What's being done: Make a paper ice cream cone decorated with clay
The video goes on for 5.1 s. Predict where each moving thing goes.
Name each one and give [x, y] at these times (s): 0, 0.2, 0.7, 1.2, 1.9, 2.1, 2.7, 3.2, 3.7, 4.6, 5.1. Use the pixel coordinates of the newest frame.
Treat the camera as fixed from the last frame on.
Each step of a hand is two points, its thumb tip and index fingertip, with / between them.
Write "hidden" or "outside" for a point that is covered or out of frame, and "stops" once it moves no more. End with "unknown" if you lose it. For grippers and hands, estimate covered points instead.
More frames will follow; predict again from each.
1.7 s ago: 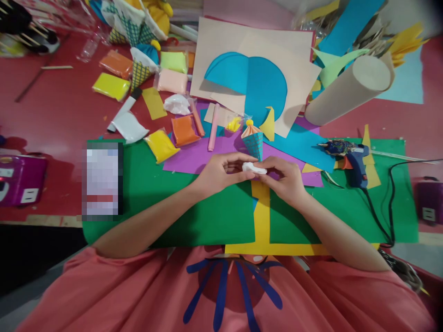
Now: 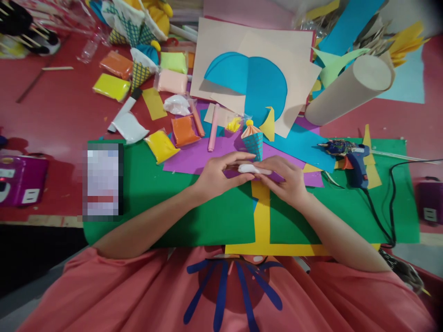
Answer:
white clay piece: [253, 170] [255, 170] [252, 171] [254, 166] [256, 168] [257, 168] [257, 170] [262, 169] [260, 169] [262, 167] [264, 166]
left hand: [256, 177]/[255, 161] [254, 176]/[253, 167] [254, 178]/[254, 165] [254, 176]/[252, 161] [252, 178]/[256, 157] [251, 176]/[255, 163] [251, 181]/[260, 156] [249, 179]/[256, 168] [248, 177]/[256, 166] [249, 178]/[254, 159] [246, 171]/[253, 163]
right hand: [256, 175]/[249, 168] [256, 175]/[250, 167] [254, 174]/[252, 170] [258, 172]/[252, 166] [257, 172]/[255, 167] [255, 173]/[253, 167] [254, 175]/[253, 170] [255, 173]/[253, 169] [256, 174]/[253, 169] [260, 171]/[258, 167] [260, 170]/[256, 162]

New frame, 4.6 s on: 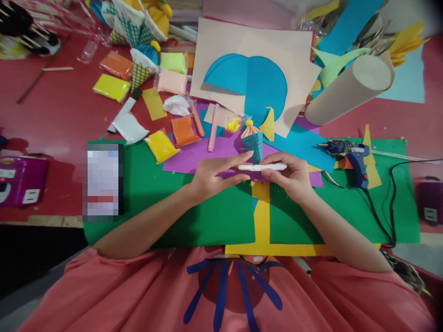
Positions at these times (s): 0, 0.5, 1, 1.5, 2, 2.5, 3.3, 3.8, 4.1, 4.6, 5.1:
white clay piece: [262, 167] [264, 166] [263, 167] [259, 167] [257, 167] [257, 168] [253, 171] [253, 171] [252, 171] [258, 169] [256, 169]
left hand: [249, 178]/[254, 159] [246, 171]/[253, 163] [247, 172]/[253, 166] [249, 177]/[254, 162] [249, 175]/[252, 164] [247, 172]/[251, 168] [250, 175]/[253, 169] [249, 177]/[254, 168] stops
right hand: [260, 171]/[258, 167] [260, 170]/[256, 162] [258, 169]/[254, 165] [256, 171]/[254, 166] [255, 172]/[253, 167] [256, 171]/[253, 165] [266, 169]/[253, 161] [251, 177]/[250, 166] [254, 176]/[255, 172] stops

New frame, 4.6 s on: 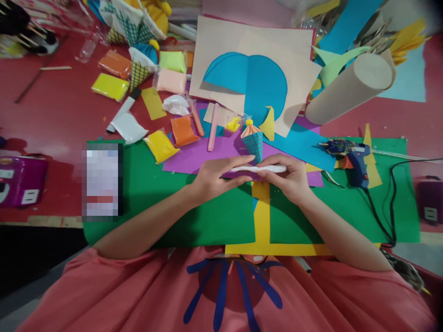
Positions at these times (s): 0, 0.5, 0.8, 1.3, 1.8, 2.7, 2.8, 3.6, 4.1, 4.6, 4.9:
white clay piece: [258, 169] [256, 169] [262, 166] [264, 162] [253, 171] [254, 167] [251, 169] stops
left hand: [250, 178]/[254, 164] [250, 174]/[252, 165] [247, 171]/[251, 165] [243, 166]/[246, 161] [252, 179]/[253, 164] [250, 173]/[248, 169] [251, 174]/[250, 166] [251, 175]/[252, 165] [250, 171]/[248, 166] [251, 175]/[249, 169] [251, 171]/[246, 166]
right hand: [256, 172]/[255, 169] [256, 173]/[254, 169] [259, 169]/[258, 164] [264, 165]/[262, 162] [255, 176]/[254, 164] [254, 174]/[251, 161] [254, 172]/[252, 167] stops

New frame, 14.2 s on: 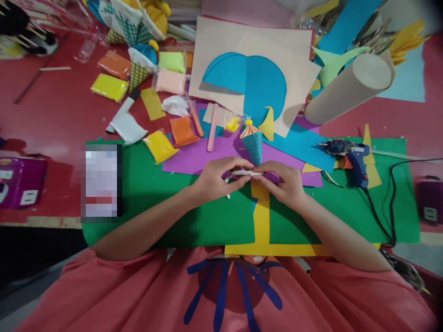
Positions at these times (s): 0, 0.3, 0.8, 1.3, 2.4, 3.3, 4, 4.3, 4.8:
right hand: [253, 177]/[250, 175] [252, 180]/[251, 168] [254, 176]/[249, 172] [254, 174]/[249, 172] [254, 173]/[252, 168] [253, 176]/[248, 164] [255, 172]/[250, 171] stops

